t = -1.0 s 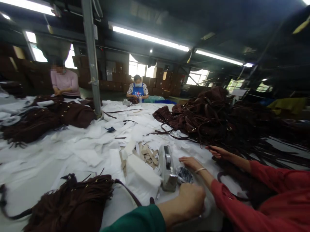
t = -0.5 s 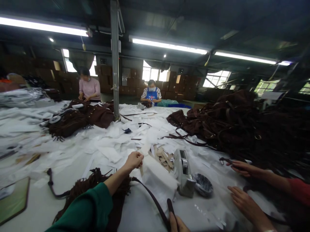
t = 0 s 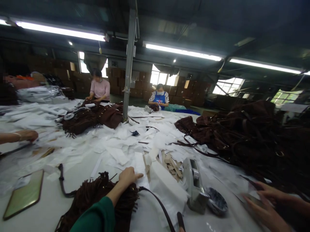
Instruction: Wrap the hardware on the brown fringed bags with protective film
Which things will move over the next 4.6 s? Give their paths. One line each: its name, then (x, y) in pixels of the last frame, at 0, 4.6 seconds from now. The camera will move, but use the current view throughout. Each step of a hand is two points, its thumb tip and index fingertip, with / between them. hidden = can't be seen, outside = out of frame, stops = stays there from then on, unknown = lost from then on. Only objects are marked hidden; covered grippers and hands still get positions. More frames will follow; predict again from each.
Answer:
brown fringed bag with strap: (99, 208) (91, 228)
translucent protective film strip: (140, 169) outside
right hand: (225, 197)/(218, 197) outside

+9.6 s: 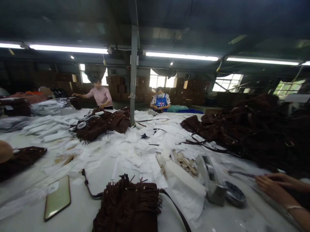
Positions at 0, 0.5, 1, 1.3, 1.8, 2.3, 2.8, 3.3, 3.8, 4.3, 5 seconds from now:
brown fringed bag with strap: (130, 209) (128, 210) (125, 210) (128, 219) (136, 219) (143, 202) (145, 196) (142, 194) (140, 199) (137, 202) (139, 209)
translucent protective film strip: hidden hidden (119, 230) (130, 211) (143, 179) (153, 166) (150, 178) (150, 164) (146, 180) (143, 184) (149, 180)

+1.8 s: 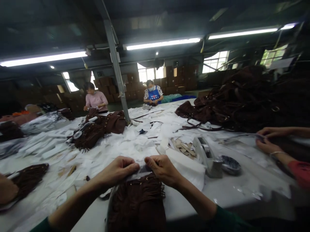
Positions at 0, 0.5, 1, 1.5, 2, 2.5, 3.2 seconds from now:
brown fringed bag with strap: (138, 206) (145, 190) (147, 185) (145, 184) (144, 189) (143, 193) (146, 198)
translucent protective film strip: (140, 170) (149, 156) (150, 168) (148, 156) (148, 171) (146, 176) (152, 170)
left hand: (140, 163)/(131, 174) (150, 153)/(139, 158) (154, 163)/(145, 167) (151, 154)/(142, 158) (153, 171)/(143, 170) (148, 172)/(143, 172) (157, 177)/(154, 167)
right hand: (146, 159)/(156, 170) (151, 151)/(157, 161) (154, 160)/(158, 169) (156, 169)/(153, 173) (150, 176)/(149, 179) (153, 186)/(149, 173) (156, 170)/(151, 175)

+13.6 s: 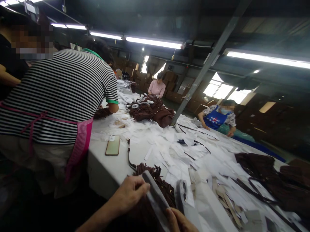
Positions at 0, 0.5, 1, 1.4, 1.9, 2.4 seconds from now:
brown fringed bag with strap: (148, 201) (149, 212) (146, 194) (144, 193) stops
translucent protective film strip: (156, 198) (175, 207) (175, 201) (171, 204) (166, 207) (163, 205)
left hand: (154, 186)/(152, 196) (169, 196)/(158, 203) (171, 179)/(172, 194) (179, 210)/(175, 205) (171, 192)/(167, 202) unknown

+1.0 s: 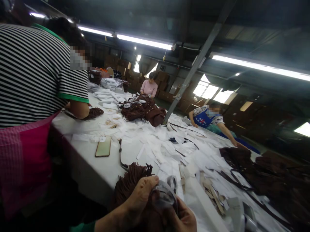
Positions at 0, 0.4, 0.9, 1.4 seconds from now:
translucent protective film strip: (164, 196) (160, 199) (155, 202) (153, 201)
left hand: (160, 175)/(160, 190) (167, 204)/(164, 199) (160, 188)/(156, 198) unknown
right hand: (163, 200)/(161, 196) (155, 204)/(156, 210) (154, 195)/(156, 209) (151, 203)/(153, 197)

